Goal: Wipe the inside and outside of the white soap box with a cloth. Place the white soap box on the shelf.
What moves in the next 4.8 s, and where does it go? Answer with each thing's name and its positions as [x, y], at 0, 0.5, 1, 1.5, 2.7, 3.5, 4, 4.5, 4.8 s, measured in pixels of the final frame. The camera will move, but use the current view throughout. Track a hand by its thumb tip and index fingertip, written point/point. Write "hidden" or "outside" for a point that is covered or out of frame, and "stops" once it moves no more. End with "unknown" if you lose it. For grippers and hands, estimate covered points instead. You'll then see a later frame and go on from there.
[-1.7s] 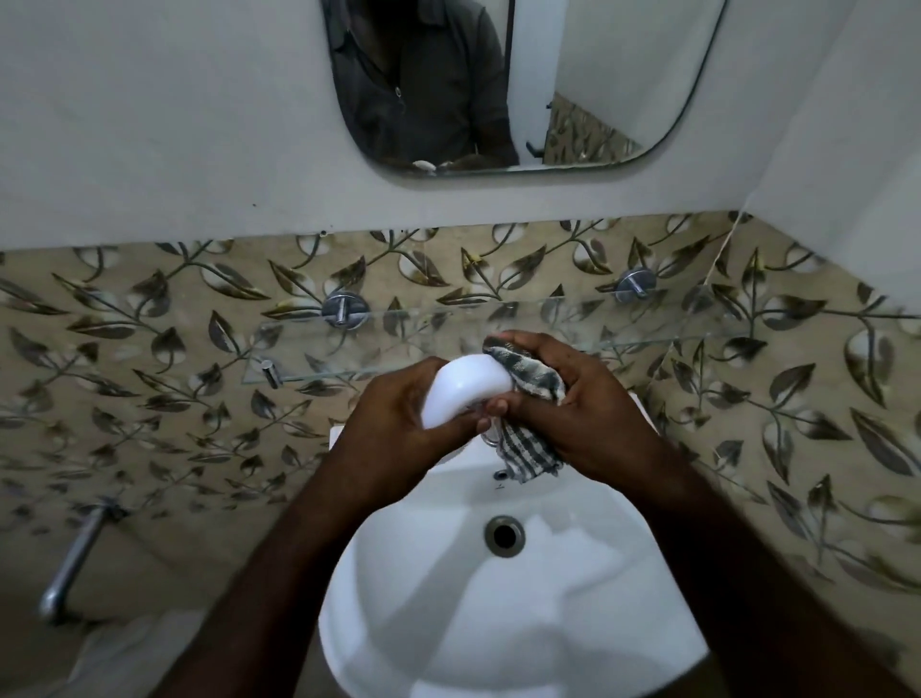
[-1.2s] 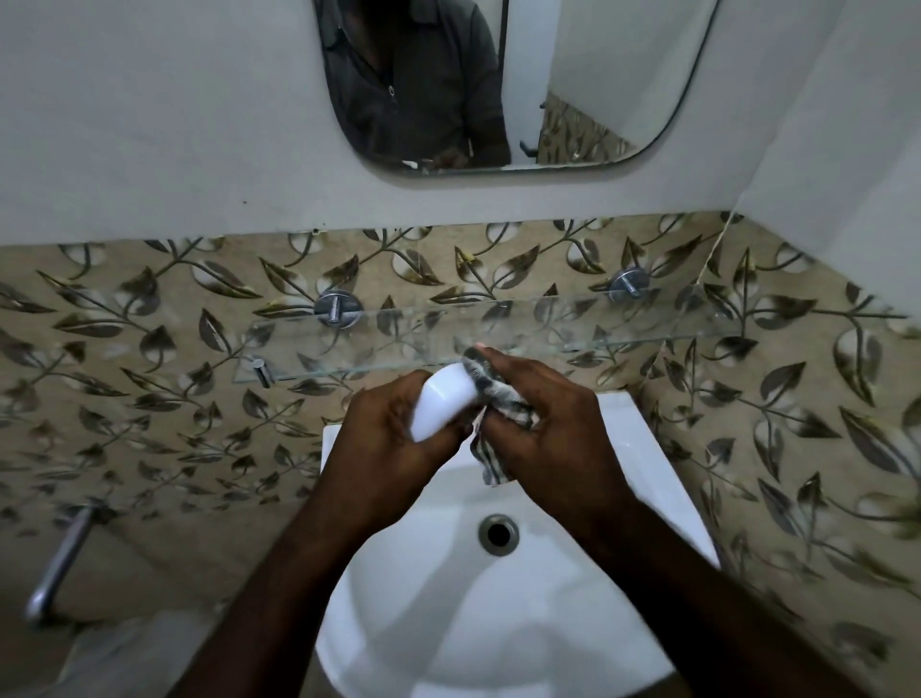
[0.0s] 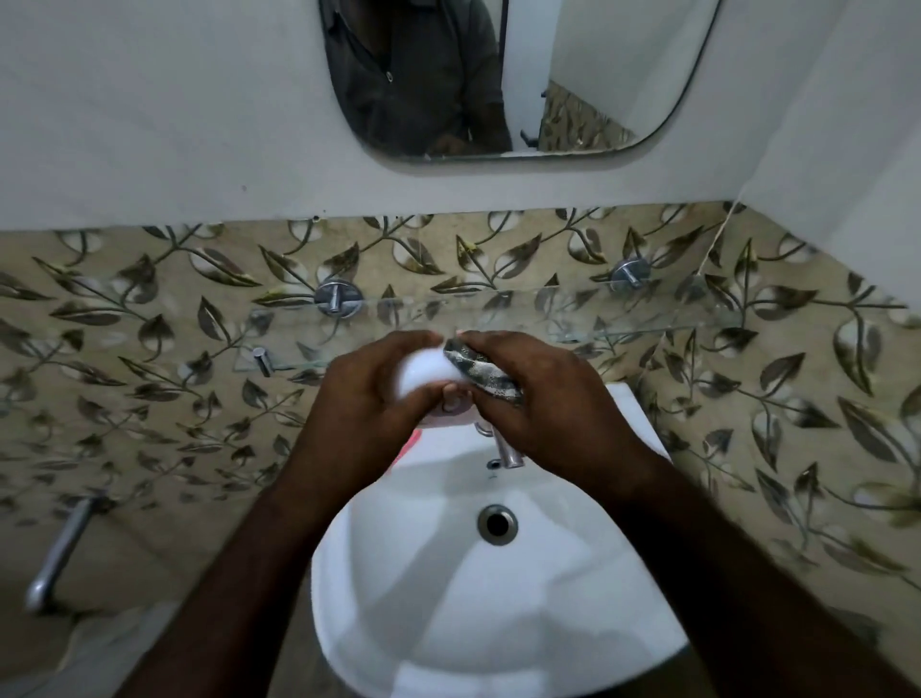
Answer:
white soap box: [430, 381] [455, 398] [454, 389] [442, 369] [397, 383] [542, 321] [606, 286] [588, 300] [588, 300]
checkered cloth: [485, 377] [527, 407] [512, 354] [475, 378] [436, 394] [561, 418] [647, 373] [597, 410] [520, 440]
left hand: [451, 386]/[447, 341] [454, 401]/[419, 386] [456, 387]/[481, 353] [426, 324]/[465, 326] [359, 348]/[422, 328] [580, 307]/[540, 279] [629, 302]/[599, 263] [580, 313]/[575, 338] [442, 437]/[426, 431]
right hand: [469, 388]/[458, 333] [499, 361]/[502, 348] [485, 363]/[497, 311] [491, 422]/[461, 345] [479, 443]/[433, 362] [561, 394]/[539, 358] [654, 380]/[652, 348] [601, 401]/[600, 386] [516, 424]/[518, 414]

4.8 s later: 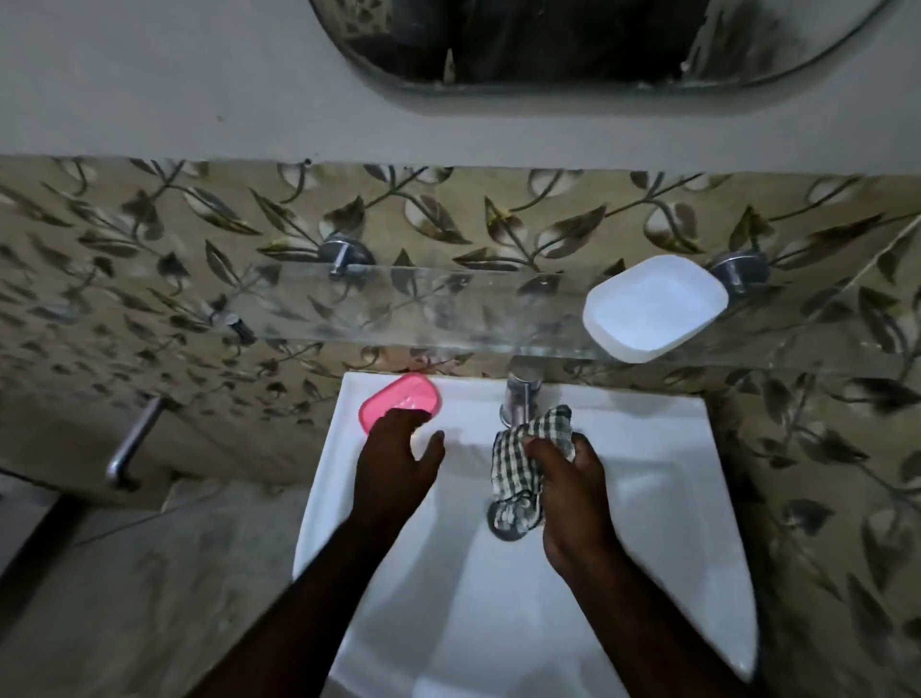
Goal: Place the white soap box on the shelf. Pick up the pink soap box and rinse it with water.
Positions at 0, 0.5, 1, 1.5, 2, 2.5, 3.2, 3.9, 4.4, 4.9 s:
checkered cloth: [525, 463] [460, 481] [456, 461] [498, 447] [539, 466] [535, 463] [525, 472] [510, 499] [500, 477] [520, 463]
pink slotted soap box: [400, 403] [419, 405] [434, 420] [444, 411] [443, 398] [453, 400] [415, 412] [444, 444] [464, 439] [430, 434]
left hand: [441, 435]/[428, 421] [415, 440]/[381, 384] [419, 474]/[393, 393] [389, 409]/[411, 404] [390, 414]/[409, 393] [404, 437]/[415, 409] [368, 470]/[375, 442] [386, 465]/[415, 457] [456, 469]/[440, 406] [445, 472]/[386, 400]
right hand: [525, 443]/[531, 431] [457, 462]/[471, 449] [443, 430]/[463, 420] [486, 427]/[502, 407] [526, 450]/[543, 433] [521, 448]/[535, 423] [510, 452]/[523, 431] [473, 469]/[488, 433] [486, 451]/[477, 433] [514, 452]/[518, 431]

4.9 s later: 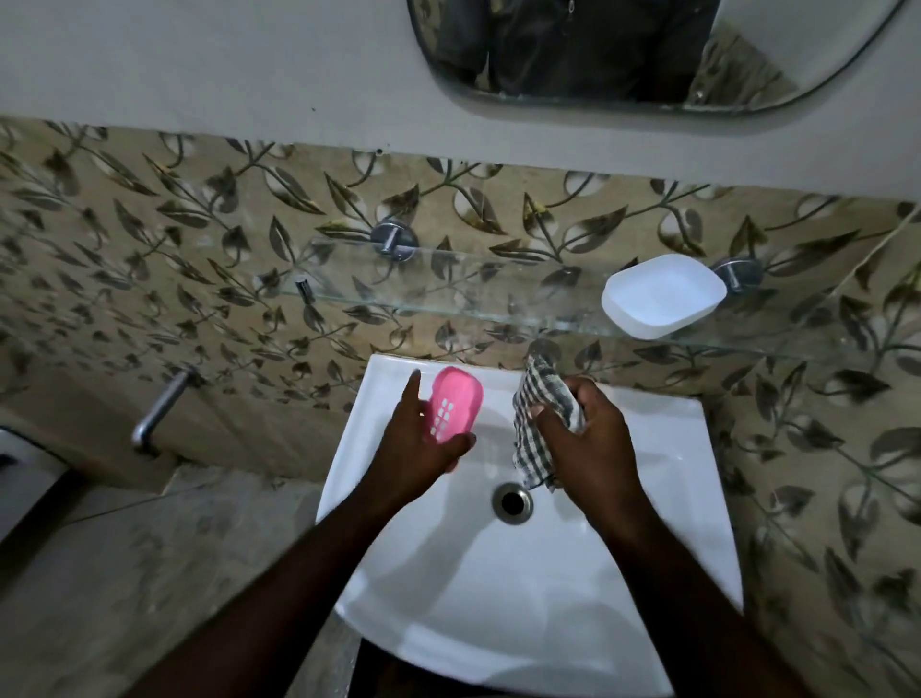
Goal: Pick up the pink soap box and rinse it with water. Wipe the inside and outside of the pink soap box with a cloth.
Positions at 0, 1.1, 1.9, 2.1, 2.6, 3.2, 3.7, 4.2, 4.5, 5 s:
checkered cloth: [543, 417] [490, 396] [490, 365] [502, 386] [520, 391] [529, 399] [540, 430] [524, 425] [557, 404] [520, 473]
pink slotted soap box: [452, 407] [453, 388] [495, 399] [495, 403] [502, 400] [503, 379] [513, 402] [507, 413] [513, 409] [507, 386]
left hand: [472, 430]/[421, 367] [409, 339]/[490, 353] [455, 341]/[515, 356] [465, 346]/[524, 369] [478, 343]/[529, 359] [490, 332]/[545, 354] [496, 343]/[542, 370] [484, 351]/[526, 380] [500, 345]/[545, 372] [487, 345]/[526, 379]
right hand: [538, 407]/[542, 390] [481, 358]/[469, 355] [507, 380]/[477, 351] [515, 392]/[484, 374] [524, 376]/[504, 353] [531, 355]/[515, 337] [532, 409]/[513, 388] [531, 442]/[517, 419] [563, 408]/[550, 386] [515, 440]/[504, 425]

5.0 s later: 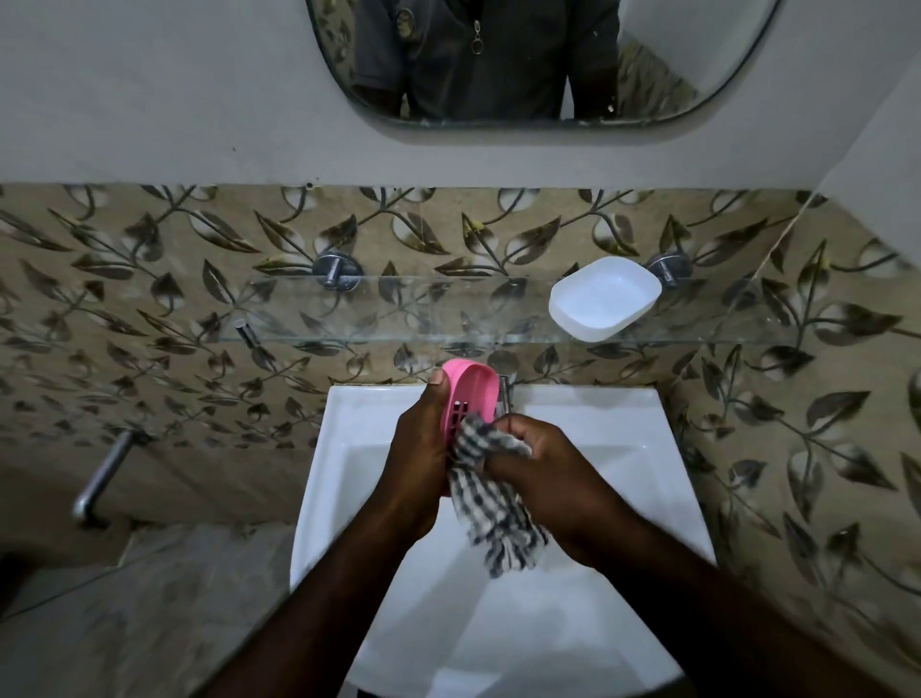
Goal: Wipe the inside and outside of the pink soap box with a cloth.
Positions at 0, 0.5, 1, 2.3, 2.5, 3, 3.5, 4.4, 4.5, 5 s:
checkered cloth: [491, 494] [490, 438] [483, 440] [442, 459] [463, 454] [494, 463] [561, 408] [510, 346] [512, 352] [453, 379]
pink slotted soap box: [468, 407] [449, 432] [441, 415] [428, 382] [429, 404] [446, 423] [474, 389] [459, 358] [459, 360] [481, 325]
left hand: [442, 369]/[486, 396] [432, 399]/[458, 382] [430, 373]/[479, 364] [403, 340]/[451, 340] [408, 348]/[452, 375] [423, 367]/[468, 387] [435, 359]/[467, 375] [482, 365]/[485, 352] [475, 369]/[480, 349] [459, 364]/[473, 353]
right hand: [482, 460]/[469, 447] [486, 408]/[457, 400] [478, 393]/[462, 378] [456, 462]/[416, 438] [474, 458]/[437, 435] [464, 498]/[465, 428] [526, 429]/[521, 374] [501, 363]/[485, 302] [507, 372]/[485, 306] [458, 401]/[434, 328]

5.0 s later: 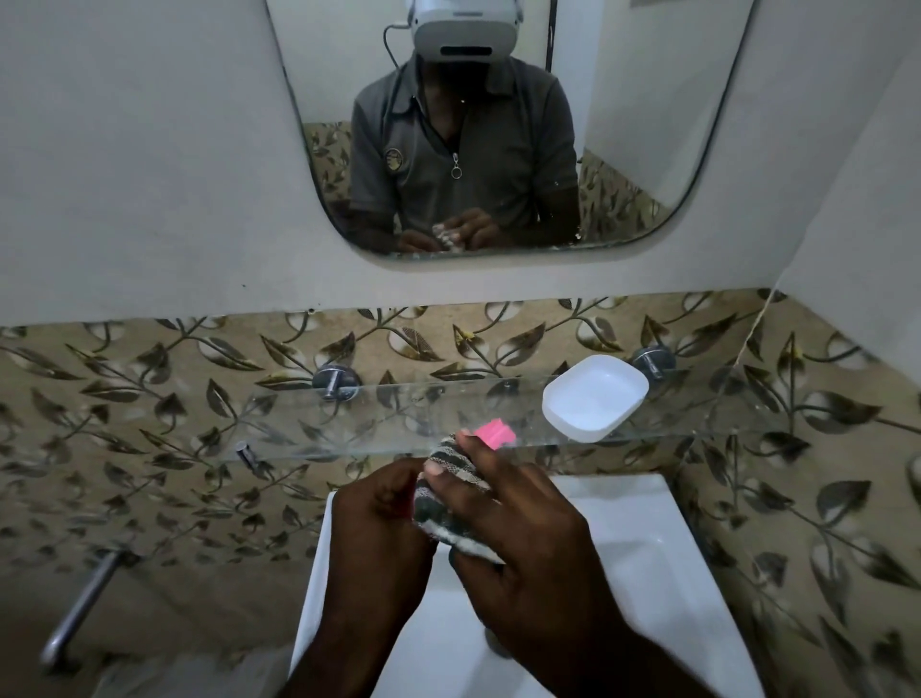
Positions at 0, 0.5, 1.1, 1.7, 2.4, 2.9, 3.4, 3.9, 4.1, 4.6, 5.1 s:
checkered cloth: [452, 507] [483, 477] [518, 460] [493, 484] [483, 514] [446, 493] [494, 473] [464, 456] [470, 452] [473, 430] [476, 443]
pink slotted soap box: [476, 446] [429, 482] [432, 464] [423, 507] [404, 523] [397, 494] [403, 470] [417, 469] [411, 464] [414, 454] [427, 468]
left hand: [457, 487]/[470, 476] [457, 487]/[456, 472] [438, 490]/[420, 468] [446, 527]/[436, 536] [437, 550]/[429, 506] [437, 493]/[434, 465] [411, 491]/[373, 451] [439, 477]/[445, 456] [422, 476]/[421, 471] [421, 470]/[414, 464] [436, 478]/[423, 482]
right hand: [458, 528]/[430, 456] [477, 499]/[451, 428] [494, 449]/[496, 409] [467, 487]/[455, 450] [444, 493]/[445, 438] [440, 505]/[405, 448] [472, 462]/[461, 417] [459, 471]/[436, 417] [468, 461]/[439, 411] [457, 437]/[444, 382] [460, 450]/[438, 416]

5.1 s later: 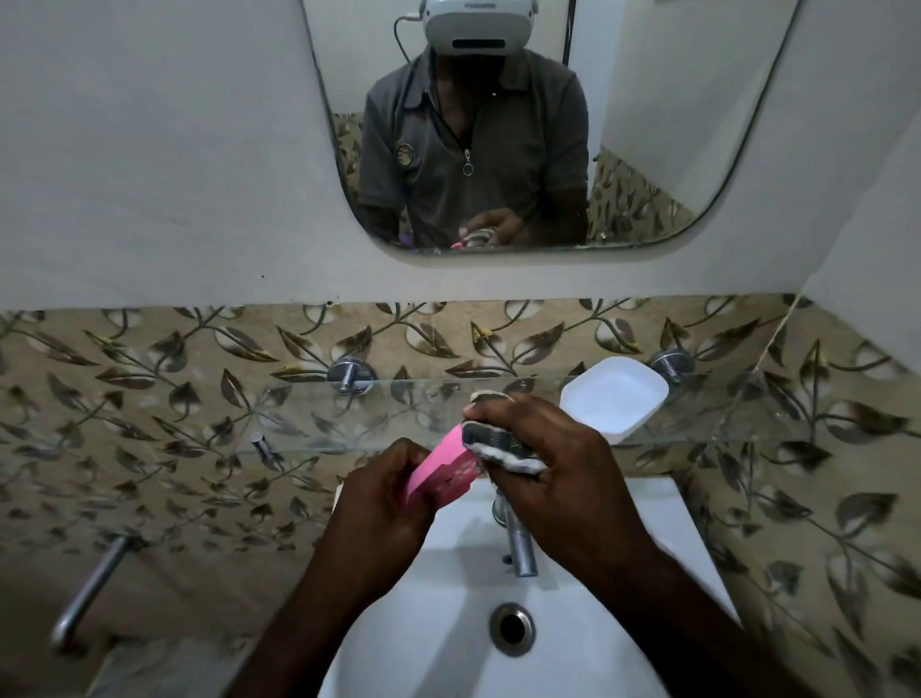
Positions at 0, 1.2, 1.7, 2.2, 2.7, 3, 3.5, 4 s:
checkered cloth: [499, 443] [518, 479] [446, 540] [456, 580] [482, 460] [518, 469] [509, 457] [506, 581]
pink slotted soap box: [446, 466] [451, 492] [449, 492] [453, 492] [484, 522] [487, 533] [485, 519] [442, 497]
left hand: [455, 476]/[443, 480] [426, 446]/[462, 438] [416, 429]/[489, 457] [404, 428]/[488, 461] [440, 437]/[504, 451] [443, 449]/[518, 466] [435, 442]/[506, 450] [387, 437]/[456, 437]
right hand: [484, 449]/[461, 414] [499, 444]/[522, 395] [452, 559]/[414, 519] [481, 584]/[427, 548] [491, 473]/[469, 424] [507, 476]/[505, 459] [500, 465]/[493, 432] [477, 552]/[480, 556]

